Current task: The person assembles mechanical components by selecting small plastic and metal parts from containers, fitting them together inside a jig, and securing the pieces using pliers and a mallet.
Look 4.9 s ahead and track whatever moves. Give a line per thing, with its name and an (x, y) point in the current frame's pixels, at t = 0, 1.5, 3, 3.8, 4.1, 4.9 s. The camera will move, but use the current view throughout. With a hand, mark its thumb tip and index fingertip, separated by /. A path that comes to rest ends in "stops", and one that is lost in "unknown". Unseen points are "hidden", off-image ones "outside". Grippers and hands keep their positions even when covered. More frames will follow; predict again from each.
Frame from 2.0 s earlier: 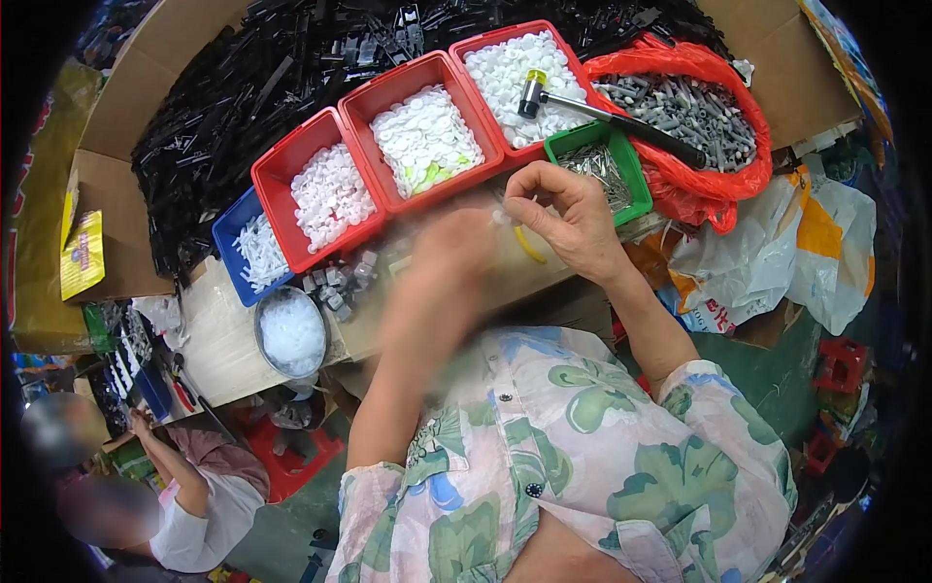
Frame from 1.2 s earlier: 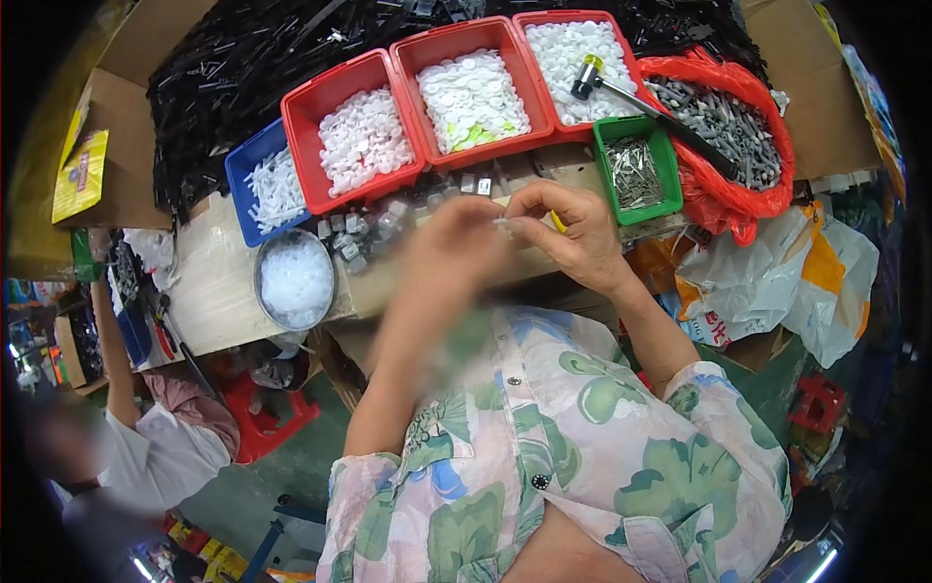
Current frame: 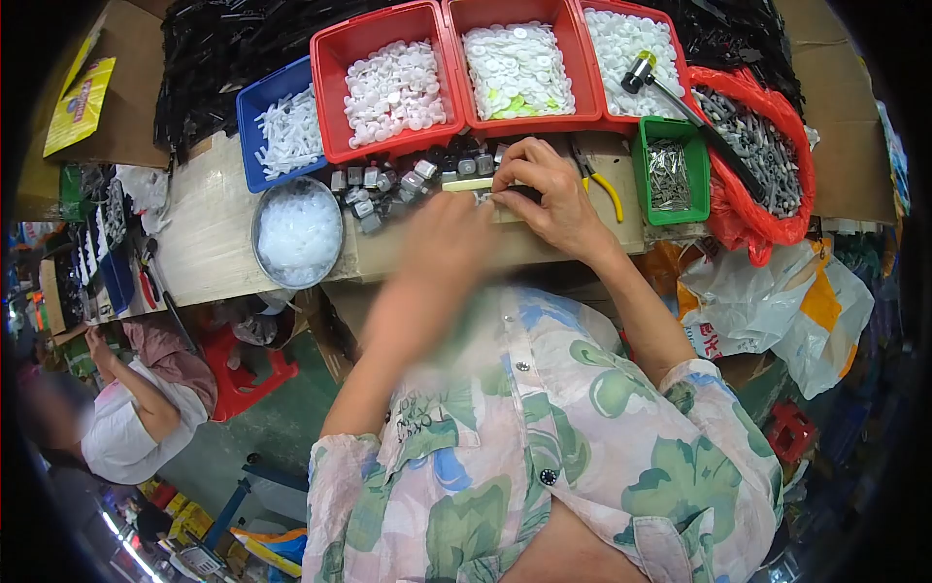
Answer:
small white plastic gear: hidden hidden (572, 149) (516, 189) (498, 196) hidden
thin metal pin: hidden (657, 169) (574, 149) (520, 184) (499, 189) hidden
left hand: (477, 239)/(484, 209) (513, 89)/(504, 88) (561, 157)/(571, 144) (495, 224)/(500, 209) (488, 236)/(498, 214) (477, 241)/(506, 213)
right hand: (502, 196)/(506, 187) (666, 174)/(667, 167) (576, 155)/(577, 141) (530, 193)/(535, 185) (510, 199)/(513, 191) (512, 203)/(513, 196)

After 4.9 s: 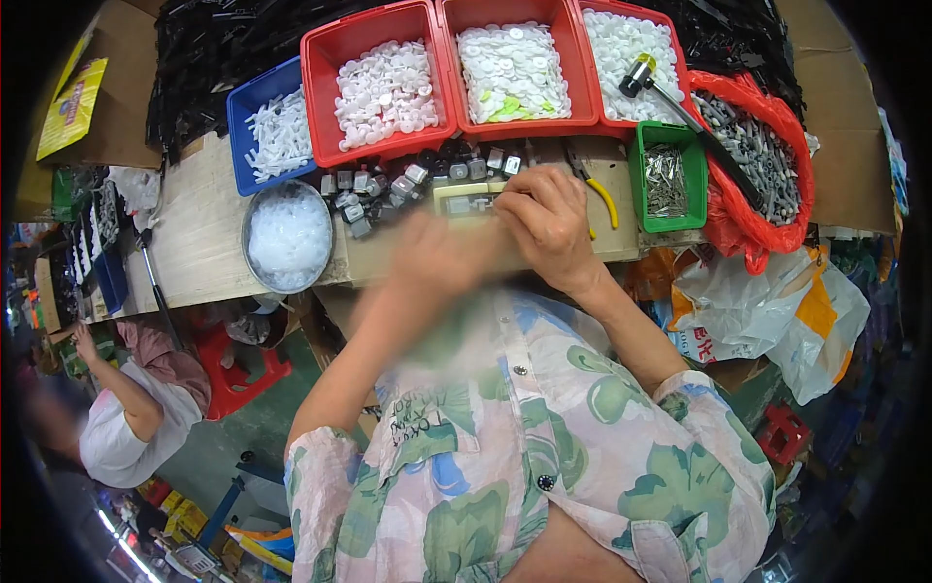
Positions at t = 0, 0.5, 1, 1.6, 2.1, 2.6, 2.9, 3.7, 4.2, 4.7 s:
small white plastic gear: hidden hidden hidden hidden hidden hidden hidden (605, 162) (592, 180) (595, 197)
thin metal pin: hidden hidden hidden hidden hidden hidden (663, 177) (634, 173) (609, 188) (612, 206)
left hand: (468, 249)/(498, 220) (467, 249)/(492, 218) (496, 246)/(503, 219) (490, 247)/(502, 219) (612, 116)/(613, 108) (609, 103)/(608, 101) (612, 104)/(610, 100) (597, 163)/(592, 159) (578, 189)/(583, 172) (575, 198)/(588, 185)
right hand: (504, 210)/(505, 203) (500, 213)/(502, 204) (508, 218)/(502, 198) (573, 201)/(570, 181) (660, 187)/(664, 185) (662, 187)/(667, 186) (665, 185)/(670, 181) (639, 186)/(650, 184) (618, 205)/(624, 202) (622, 217)/(621, 208)

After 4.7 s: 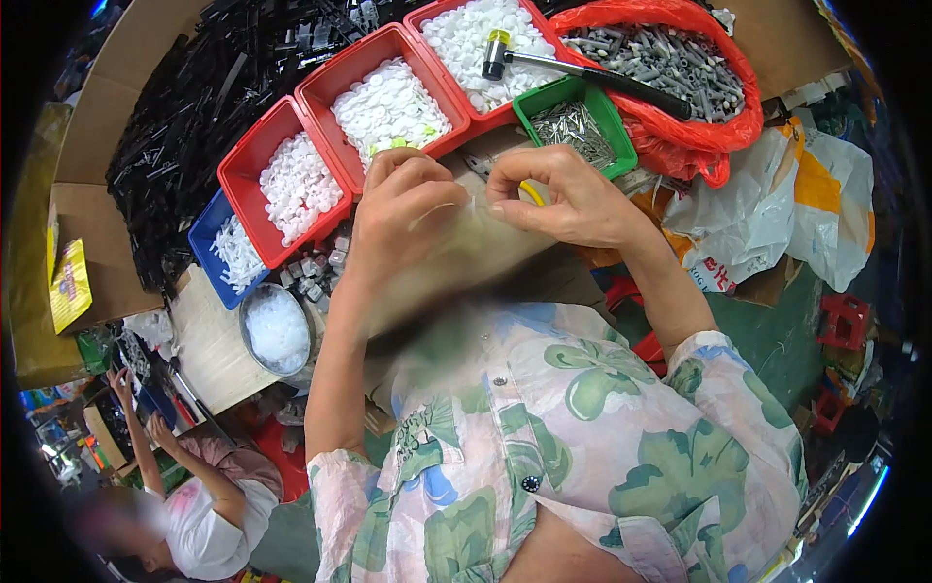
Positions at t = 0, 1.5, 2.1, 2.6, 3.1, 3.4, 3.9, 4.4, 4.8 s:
small white plastic gear: (472, 203) (441, 225) (420, 234) (411, 237) hidden hidden hidden hidden hidden
thin metal pin: (486, 204) (444, 222) (423, 231) (413, 232) hidden hidden hidden hidden hidden
left hand: (457, 212)/(456, 196) (437, 258)/(427, 221) (425, 255)/(407, 229) (424, 277)/(420, 253) (428, 269)/(422, 245) (431, 266)/(424, 243) (368, 279)/(355, 263) (241, 246)/(234, 249) (224, 242)/(222, 247)
right hand: (497, 211)/(501, 200) (453, 228)/(457, 219) (434, 234)/(433, 223) (424, 235)/(424, 227) (429, 237)/(428, 226) (545, 117)/(546, 107) (643, 35)/(660, 24) (651, 40)/(651, 31) (638, 41)/(636, 30)

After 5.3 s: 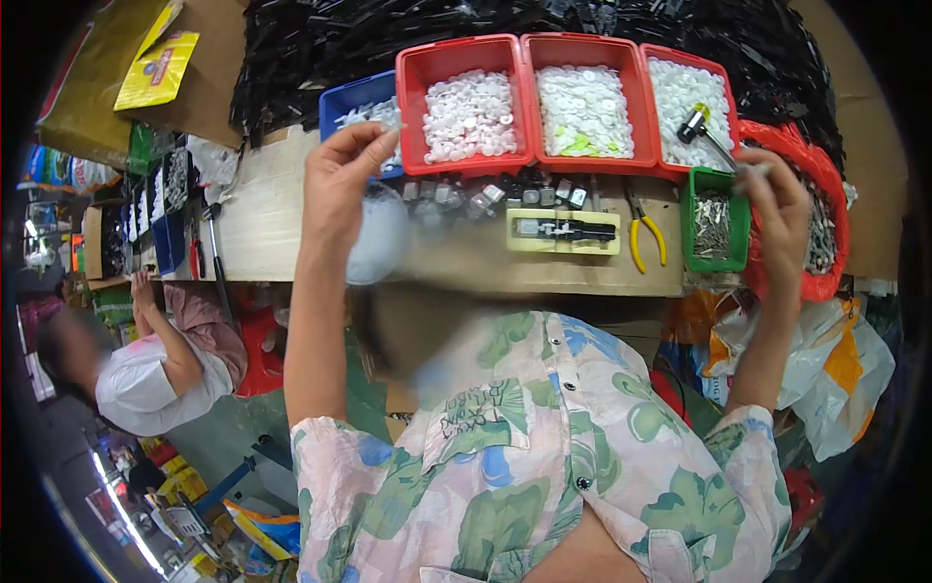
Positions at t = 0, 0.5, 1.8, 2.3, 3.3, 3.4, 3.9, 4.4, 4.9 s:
small grey cylindrical part: (751, 171) (561, 172) (565, 219) (578, 217) (603, 230) (602, 230) (592, 229) (601, 230) hidden
small white plastic rod: (393, 128) (543, 172) (400, 226) (534, 215) (577, 226) (579, 226) (580, 228) (587, 228) hidden
left hand: (386, 136)/(387, 129) (553, 195)/(555, 167) (382, 235)/(382, 225) (503, 217)/(504, 202) (556, 243)/(557, 204) (561, 242)/(565, 205) (569, 233)/(576, 215) stops
right hand: (747, 172)/(738, 154) (567, 193)/(548, 198) (569, 217)/(573, 201) (591, 228)/(600, 212) (623, 227)/(619, 228) (622, 227)/(621, 228) (606, 224)/(609, 224) (614, 237)/(624, 225) (658, 45)/(649, 35)

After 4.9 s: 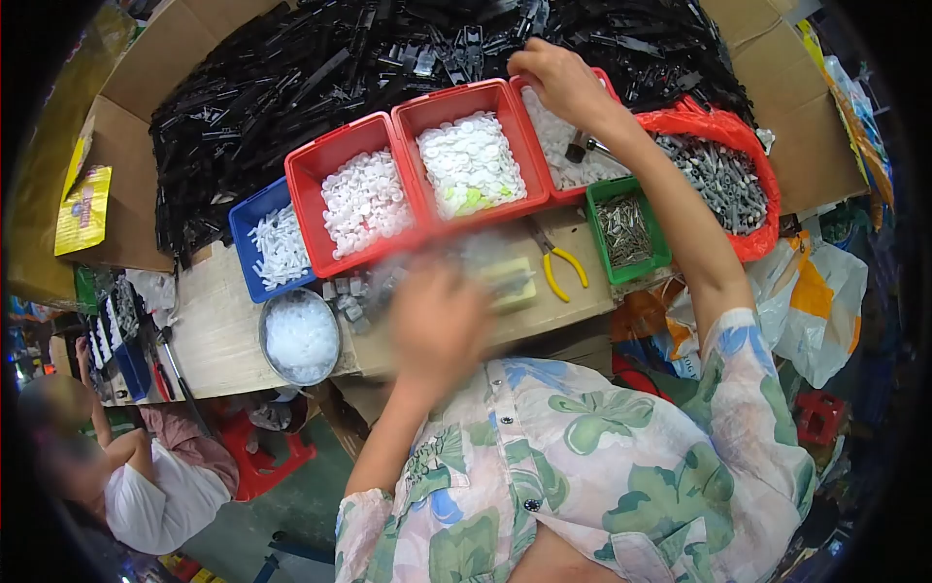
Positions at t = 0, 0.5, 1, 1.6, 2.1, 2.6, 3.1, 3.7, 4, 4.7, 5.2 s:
mallet with black handle and yellow-black head: (619, 160) (619, 160) (619, 160) (619, 160) (619, 160) (644, 168) (578, 310) (577, 316) (571, 311) (532, 317) (548, 309)
long black plastic housing cover: hidden (517, 30) (496, 214) (468, 290) (465, 290) (487, 280) stops
left hand: (480, 293)/(479, 281) (451, 292)/(449, 279) (435, 257)/(449, 247) (396, 287)/(393, 272) (423, 296)/(410, 279) (504, 341)/(475, 273) (501, 328)/(474, 270) (500, 323)/(473, 270) (500, 337)/(479, 286) (478, 350)/(464, 316) (472, 333)/(456, 304)
right hand: (526, 73)/(515, 66) (503, 46)/(509, 33) (511, 225)/(502, 200) (495, 300)/(491, 274) (493, 300)/(490, 274) (621, 160)/(627, 150) (560, 296)/(557, 284) (553, 304)/(548, 286) (546, 296)/(546, 283) (487, 314)/(512, 299) (508, 310)/(531, 299)

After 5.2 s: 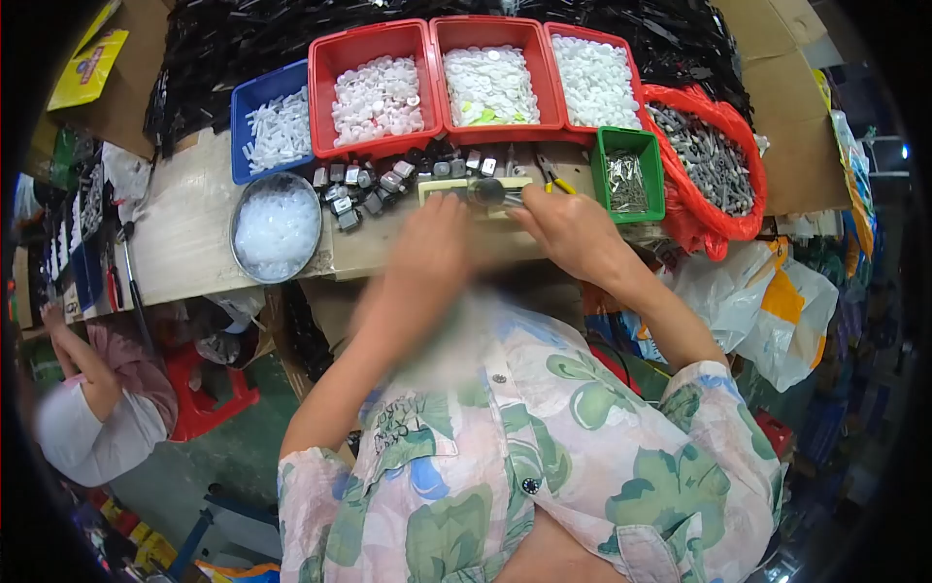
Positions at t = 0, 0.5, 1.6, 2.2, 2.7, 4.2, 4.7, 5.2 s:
mallet with black handle and yellow-black head: (556, 219) (583, 226) (636, 134) (636, 134) (636, 134) (636, 134) hidden hidden
yellow-handled pliers: (553, 182) (553, 182) (557, 183) (562, 211) (552, 246) (554, 183) stops
long black plastic housing cover: (481, 195) (481, 195) (493, 184) (487, 197) (509, 232) hidden hidden hidden
black plastic gearbox base with motor: hidden hidden (494, 185) (490, 198) (511, 232) hidden hidden hidden
left hand: (466, 243)/(459, 204) (489, 233)/(483, 190) (474, 203)/(483, 170) (497, 205)/(486, 188) (502, 241)/(502, 251) (406, 222)/(393, 199) (414, 220)/(400, 205) (405, 233)/(401, 210)
right hand: (513, 215)/(537, 210) (552, 210)/(570, 207) (561, 220)/(570, 203) (568, 236)/(556, 209) (561, 263)/(556, 251) (536, 17)/(538, 9) outside outside

